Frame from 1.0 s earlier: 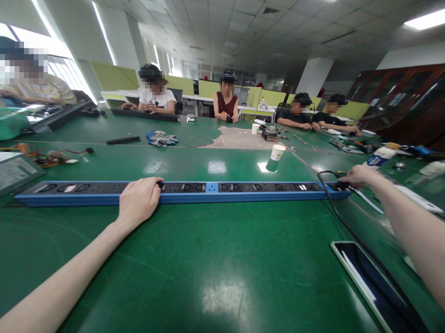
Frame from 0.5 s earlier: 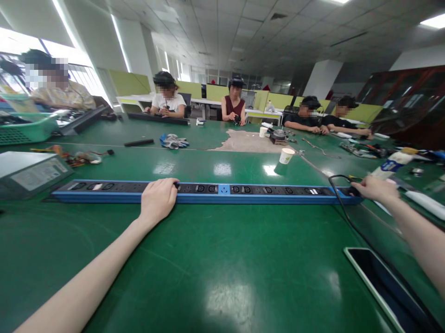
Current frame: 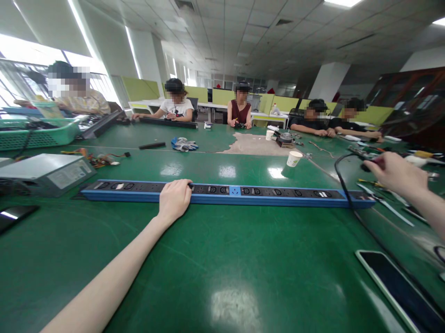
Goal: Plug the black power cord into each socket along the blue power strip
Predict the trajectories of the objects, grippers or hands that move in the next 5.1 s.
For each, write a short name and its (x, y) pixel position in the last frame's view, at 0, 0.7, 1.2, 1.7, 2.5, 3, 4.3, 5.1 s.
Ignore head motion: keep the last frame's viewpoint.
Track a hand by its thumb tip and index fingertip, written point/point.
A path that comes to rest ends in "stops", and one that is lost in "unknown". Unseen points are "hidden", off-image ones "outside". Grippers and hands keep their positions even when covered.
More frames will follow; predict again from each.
black power cord: (369, 229) (259, 274) (225, 269) (162, 248) (151, 260) (150, 258) (137, 262) (129, 239)
left hand: (189, 187)/(194, 184) (221, 167)/(227, 172) (220, 175)/(218, 180) (122, 168)/(120, 171) (121, 183)/(124, 179) (118, 185)/(125, 179) (120, 186)/(125, 179) (143, 167)/(150, 173)
right hand: (364, 161)/(375, 163) (212, 157)/(215, 157) (197, 125)/(206, 129) (140, 164)/(149, 165) (123, 178)/(134, 177) (124, 176)/(136, 176) (123, 168)/(135, 169) (162, 157)/(163, 162)

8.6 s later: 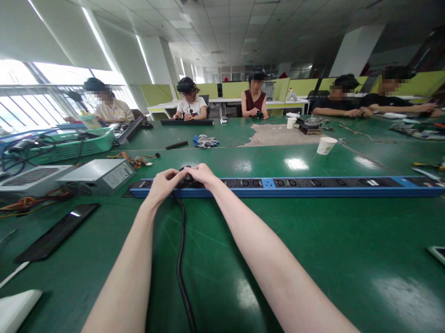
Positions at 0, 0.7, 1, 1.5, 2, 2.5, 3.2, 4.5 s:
black power cord: (182, 240) (184, 242) (183, 242) (184, 240) (183, 241) (185, 238) (187, 239) (222, 247)
left hand: (185, 174)/(184, 176) (192, 180)/(187, 177) (191, 183)/(185, 181) (168, 180)/(171, 176) (163, 178)/(168, 175) (162, 178)/(168, 175) (164, 179)/(170, 176) (249, 157)/(245, 168)
right hand: (179, 169)/(190, 177) (181, 170)/(193, 180) (179, 173)/(192, 181) (178, 176)/(193, 181) (180, 172)/(192, 173) (187, 170)/(198, 175) (190, 173)/(203, 178) (248, 153)/(252, 165)

